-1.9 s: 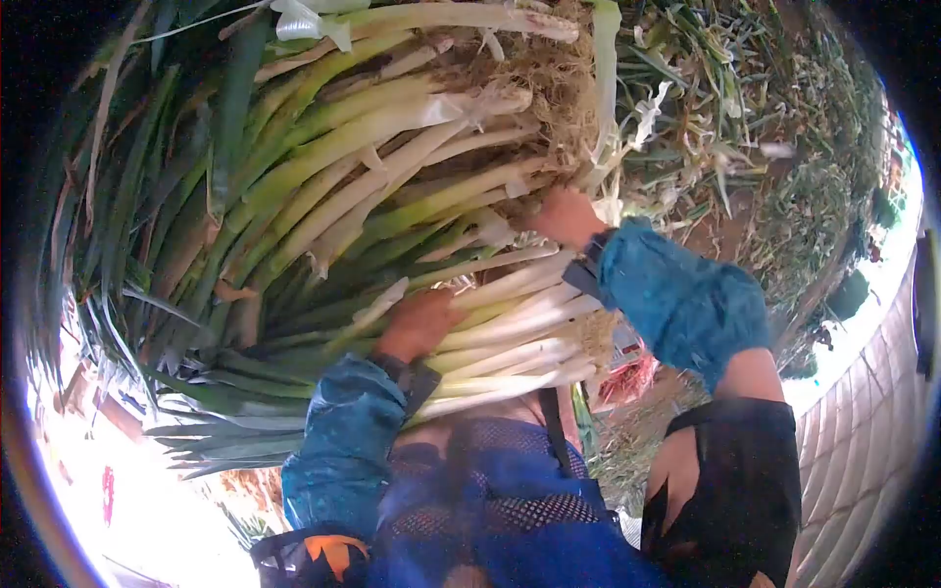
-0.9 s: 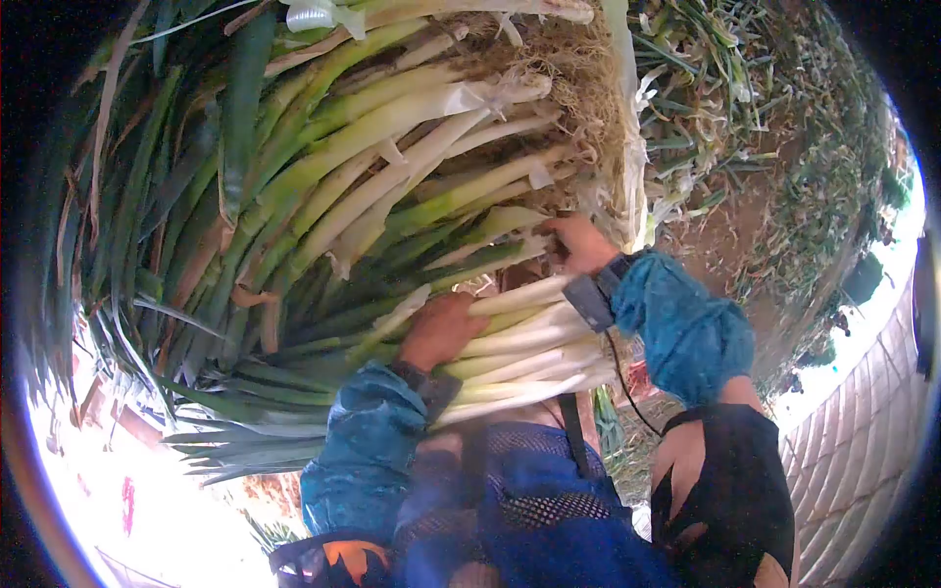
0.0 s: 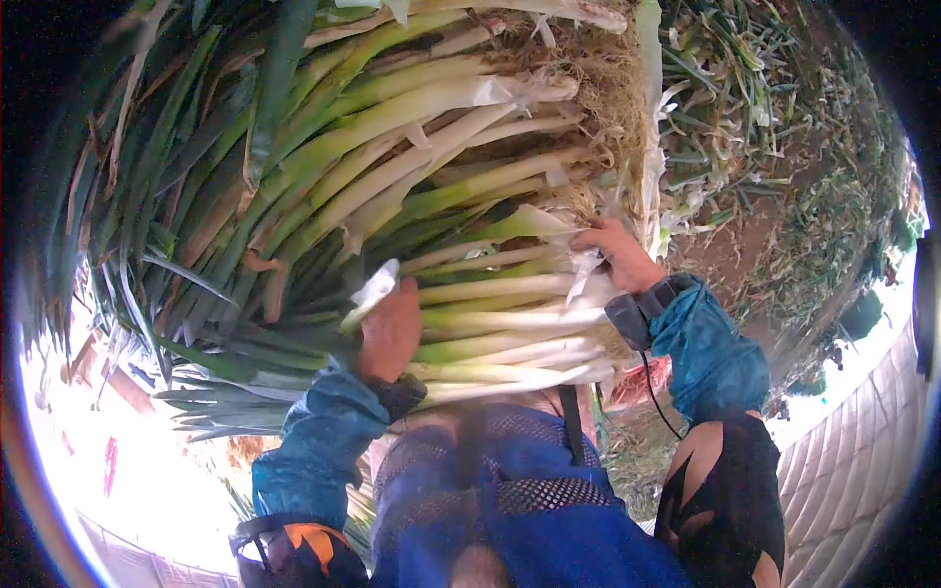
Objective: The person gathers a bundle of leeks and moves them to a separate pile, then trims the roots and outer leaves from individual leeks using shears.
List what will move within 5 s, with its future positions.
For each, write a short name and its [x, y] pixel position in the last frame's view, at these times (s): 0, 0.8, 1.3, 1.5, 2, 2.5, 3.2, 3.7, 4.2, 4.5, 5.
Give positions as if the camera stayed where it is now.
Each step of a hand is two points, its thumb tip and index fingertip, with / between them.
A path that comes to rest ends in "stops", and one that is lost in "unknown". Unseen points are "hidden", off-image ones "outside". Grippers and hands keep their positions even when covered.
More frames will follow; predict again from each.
bundle of peeled leeks: [426, 341] [412, 350] [420, 347] [418, 344] [438, 335] [447, 334] [456, 333] [469, 319] [458, 333] [457, 320] [448, 343]
loose outer leek leaf: [485, 235] [485, 236] [486, 233] [496, 243] [709, 176] [602, 210] hidden hidden hidden hidden hidden
clump of leek peelings: hidden hidden hidden hidden hidden [671, 146] [631, 179] [682, 191] [616, 190] [635, 174] [743, 209]
left hand: [407, 296]/[406, 288] [399, 297]/[415, 283] [423, 285]/[407, 262] [443, 285]/[424, 271] [447, 274]/[437, 267] [452, 281]/[438, 276] [467, 281]/[443, 280] [472, 271]/[446, 270] [468, 288]/[445, 287] [470, 271]/[445, 272] [463, 286]/[441, 289]
right hand: [580, 251]/[579, 237] [579, 240]/[575, 232] [579, 238]/[578, 237] [587, 255]/[581, 247] [781, 215]/[790, 198] [716, 193]/[724, 190] [626, 221]/[624, 212] [724, 201]/[728, 203] [622, 218]/[608, 215] [645, 192]/[653, 194] [792, 188]/[796, 191]

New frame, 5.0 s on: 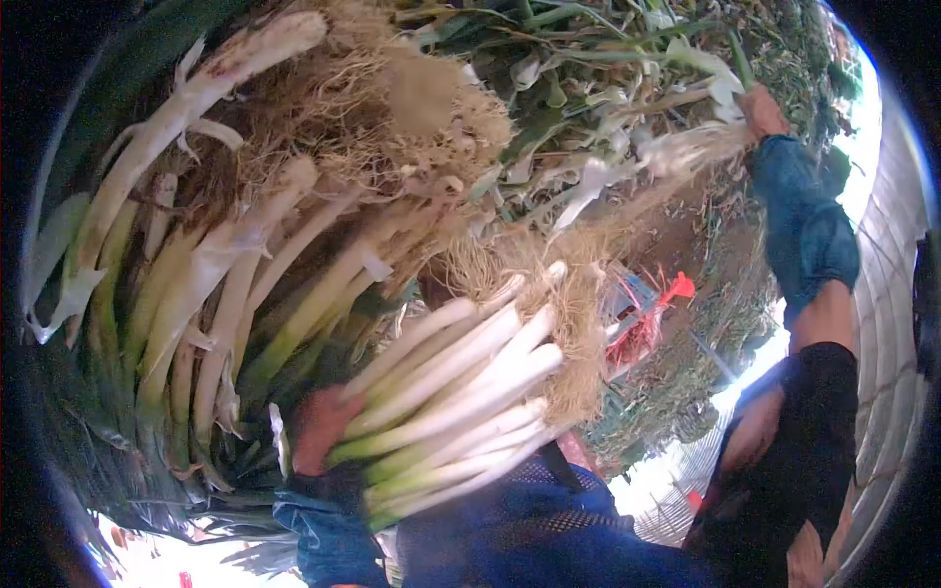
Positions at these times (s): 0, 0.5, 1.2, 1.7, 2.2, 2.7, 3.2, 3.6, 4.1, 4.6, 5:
bundle of peeled leeks: [375, 456] [365, 434] [346, 418] [349, 411] [366, 405] [392, 424] [399, 421] [388, 455] [393, 399] [406, 416] [391, 458]
clump of leek peelings: [676, 147] [519, 191] [660, 174] [632, 188] [625, 167] hidden hidden hidden hidden hidden hidden
left hand: [363, 397]/[350, 399] [358, 389]/[340, 391] [348, 382]/[341, 377] [343, 379]/[332, 373] [347, 382]/[340, 380] [381, 409]/[361, 402] [361, 427]/[321, 382] [355, 504]/[325, 457] [366, 504]/[382, 483] [399, 488]/[389, 465] [434, 448]/[423, 431]
right hand: [730, 99]/[737, 99] [581, 189]/[585, 179] [682, 162]/[685, 159] [662, 192]/[667, 189] [648, 175]/[644, 159] [392, 402]/[390, 384] [382, 395]/[366, 358] [344, 513]/[359, 478] [398, 418]/[401, 394] [423, 420]/[439, 389] [462, 444]/[456, 408]

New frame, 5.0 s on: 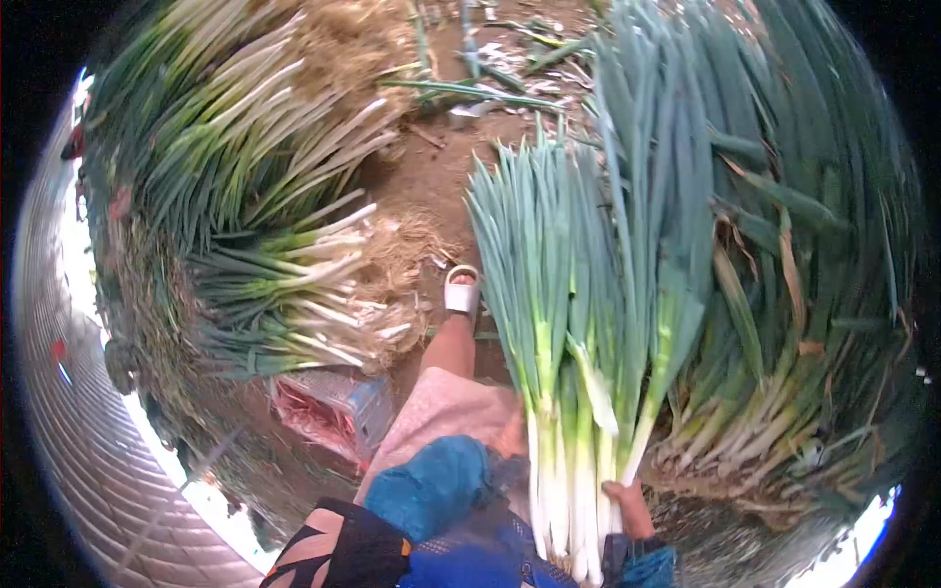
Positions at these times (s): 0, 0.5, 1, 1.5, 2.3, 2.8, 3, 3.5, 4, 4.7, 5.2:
bundle of peeled leeks: [588, 367] [469, 395] [254, 266] [196, 276] [280, 234] [278, 234] [270, 251] [229, 138] stops
metal shears: hidden hidden hidden hidden hidden hidden hidden hidden [209, 71] [209, 71] [232, 60]
left hand: [532, 389]/[550, 380] [463, 411]/[486, 397] [250, 388]/[267, 362] [203, 341]/[210, 326] [229, 262]/[227, 279] [226, 261]/[227, 277] [243, 278]/[242, 280] [311, 313]/[312, 312] [272, 357]/[277, 352] [246, 356]/[254, 357] [280, 355]/[295, 361]
right hand: [605, 487]/[607, 472] [523, 553]/[552, 522] outside/[238, 568] [148, 346]/[150, 323] [227, 246]/[214, 240] [227, 240]/[216, 236] [220, 248]/[208, 242] [440, 166]/[454, 155] [517, 480]/[528, 465] [305, 77]/[307, 65] [262, 52]/[270, 49]

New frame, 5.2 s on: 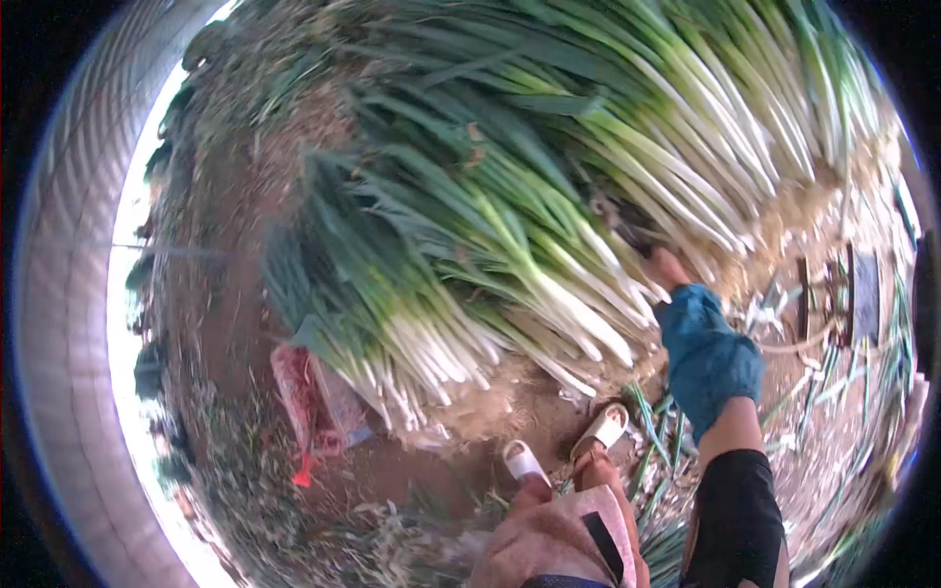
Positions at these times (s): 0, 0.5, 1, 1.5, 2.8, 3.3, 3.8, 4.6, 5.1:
metal shears: [626, 228] [482, 419] outside outside outside outside outside outside outside
left hand: [431, 556]/[431, 556] [452, 567]/[458, 563] outside outside outside outside outside outside outside
right hand: [639, 258]/[643, 256] [579, 443]/[586, 439] outside outside outside outside outside stops

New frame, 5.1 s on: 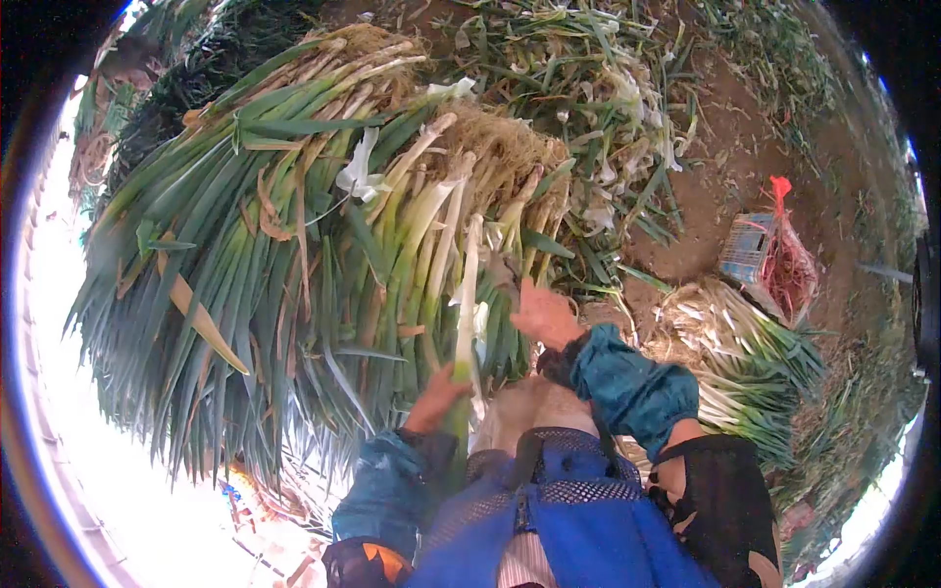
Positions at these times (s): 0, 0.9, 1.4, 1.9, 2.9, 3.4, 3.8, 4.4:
metal shears: [504, 279] [506, 382] [517, 348] [512, 289] [516, 364] [511, 357] [512, 328] [500, 336]
long single leek: [463, 365] [466, 358] [469, 353] [467, 367] [515, 292] stops
slender single leek: hidden hidden hidden hidden [450, 314] [450, 314] [461, 294] [453, 361]
left hand: [469, 385]/[469, 368] [475, 367]/[474, 349] [476, 367]/[476, 351] [471, 380]/[469, 358] [437, 329]/[423, 302] [413, 144]/[406, 118] [473, 303]/[461, 297] [459, 377]/[449, 357]
right hand: [517, 311]/[530, 297] [537, 431]/[545, 394] [537, 387]/[546, 351] [526, 322]/[541, 302] [529, 406]/[541, 366] [529, 399]/[538, 356] [530, 375]/[539, 346] [518, 375]/[529, 349]

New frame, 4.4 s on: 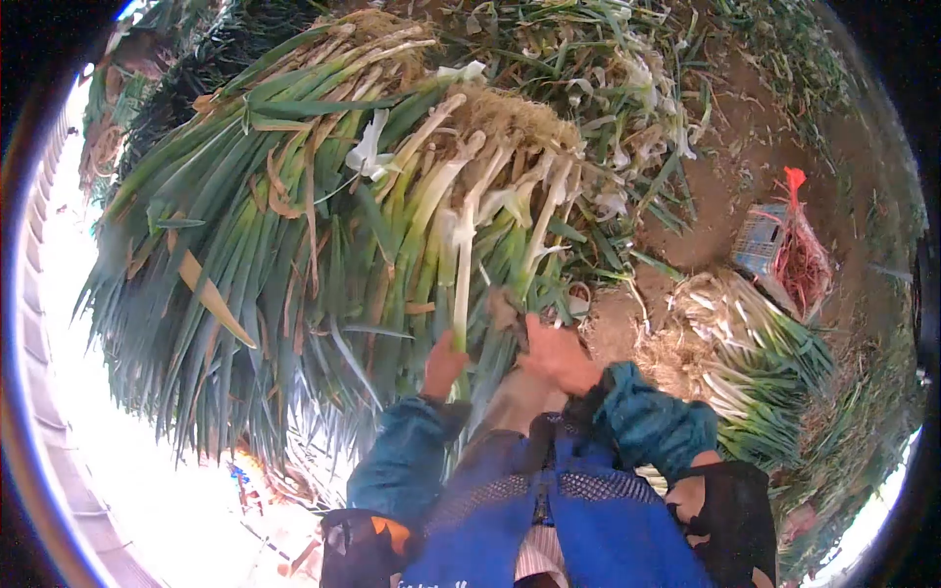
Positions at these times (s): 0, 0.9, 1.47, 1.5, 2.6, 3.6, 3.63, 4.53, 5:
metal shears: [506, 313] [480, 265] [531, 274] [531, 275] [518, 349] [499, 296] [503, 281] [497, 223] [498, 236]
slender single leek: [459, 338] [429, 356] [507, 251] stops
thick single leek: [415, 243] [415, 243] [415, 243] [415, 243] [479, 299] [460, 240] [457, 239] [455, 256] [451, 306]
left hand: [465, 356]/[456, 336] [445, 376]/[449, 362] [462, 273]/[457, 255] [455, 261]/[449, 243] [467, 323]/[459, 322] [430, 179]/[417, 178] [425, 167]/[412, 166] [456, 282]/[445, 273] [455, 323]/[454, 321]
right hand: [523, 354]/[535, 327] [491, 292]/[507, 282] [543, 323]/[557, 292] [544, 321]/[558, 290] [538, 390]/[551, 365] [520, 332]/[529, 295] [519, 325]/[529, 287] [508, 276]/[522, 242] [511, 269]/[521, 257]

